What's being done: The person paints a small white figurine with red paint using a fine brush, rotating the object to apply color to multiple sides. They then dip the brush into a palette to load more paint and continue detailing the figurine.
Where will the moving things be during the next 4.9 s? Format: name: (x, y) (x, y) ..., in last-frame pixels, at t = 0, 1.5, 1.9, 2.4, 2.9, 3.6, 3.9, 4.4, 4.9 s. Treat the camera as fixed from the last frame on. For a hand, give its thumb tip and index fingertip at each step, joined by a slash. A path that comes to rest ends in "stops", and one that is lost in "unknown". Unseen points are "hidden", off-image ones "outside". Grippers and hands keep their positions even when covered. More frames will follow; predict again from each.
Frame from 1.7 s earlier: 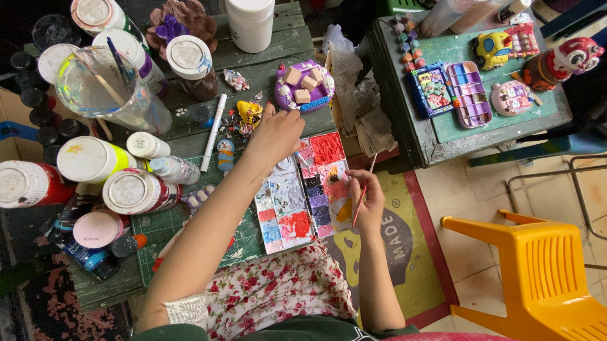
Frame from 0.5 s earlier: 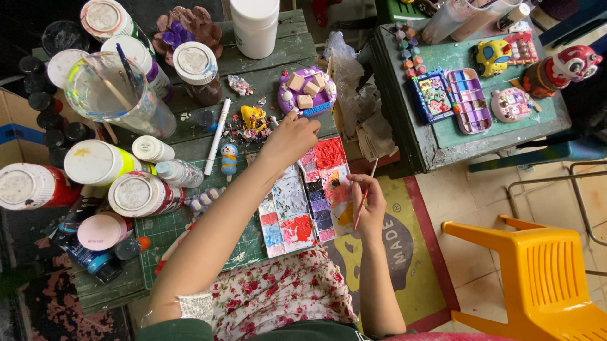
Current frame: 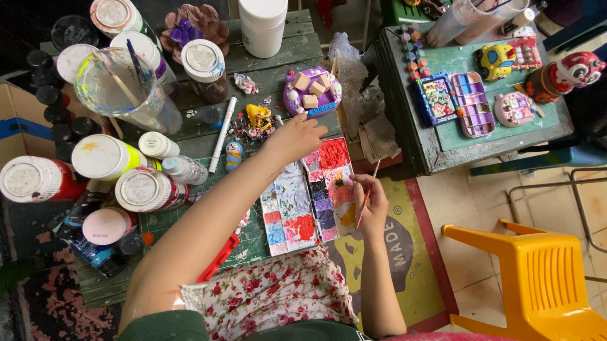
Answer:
left hand: (307, 142)/(304, 148) (306, 141)/(304, 146) (308, 146)/(305, 149) (297, 143)/(295, 149) (308, 140)/(304, 145) (293, 117)/(291, 118) (301, 134)/(297, 136) (313, 148)/(315, 150) (268, 116)/(267, 123)

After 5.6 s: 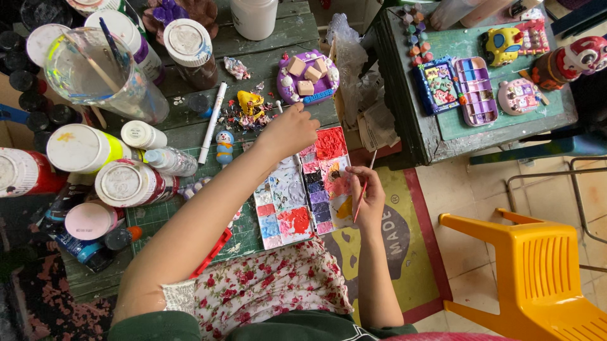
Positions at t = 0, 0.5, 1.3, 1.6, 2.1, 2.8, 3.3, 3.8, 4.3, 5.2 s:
thin red paintbrush: (364, 189) (363, 188) (374, 186) (398, 198) (384, 197) (377, 202) (365, 207) (374, 199) (375, 205) (409, 187)
red tray with white cat figurine: (211, 251) (211, 251) (211, 251) (211, 251) (211, 251) (205, 231) (189, 253) (203, 274) (218, 275) (194, 261)
left hand: (303, 132)/(300, 136) (298, 138)/(299, 132) (244, 155)/(244, 152) (222, 241)/(223, 234) (191, 264)/(157, 259) (228, 235)/(175, 222) (213, 255)/(165, 233) (189, 286)/(187, 238) (219, 282)/(196, 242) (185, 273)/(170, 245)
right hand: (354, 176)/(354, 171) (353, 177)/(352, 171) (364, 174)/(363, 169) (408, 192)/(404, 173) (377, 182)/(378, 179) (373, 194)/(368, 192) (365, 201)/(359, 200) (375, 192)/(366, 189) (368, 198)/(362, 197) (401, 175)/(397, 177)

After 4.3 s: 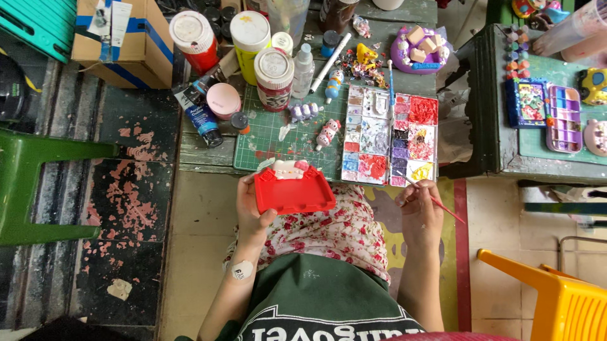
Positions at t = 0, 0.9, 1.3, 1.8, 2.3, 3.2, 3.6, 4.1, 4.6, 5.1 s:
thin red paintbrush: (431, 197) (467, 195) (452, 195) (444, 197) (451, 198) (445, 170) (439, 172) (437, 175) (458, 179) (445, 192)
red tray with white cat figurine: (293, 189) (269, 177) (265, 172) (266, 166) (263, 166) (268, 160) stops
left hand: (276, 209)/(260, 175) (245, 196)/(234, 174) (249, 193)/(226, 171) (257, 191)/(226, 164) (253, 196)/(224, 159) (256, 190)/(224, 154) stops
right hand: (426, 189)/(420, 187) (462, 181)/(457, 182) (446, 182)/(443, 183) (446, 185)/(436, 184) (448, 185)/(446, 186) (437, 160)/(438, 160) (428, 161)/(433, 162) (426, 164)/(430, 163) (453, 168)/(451, 169) (438, 182)/(435, 182)

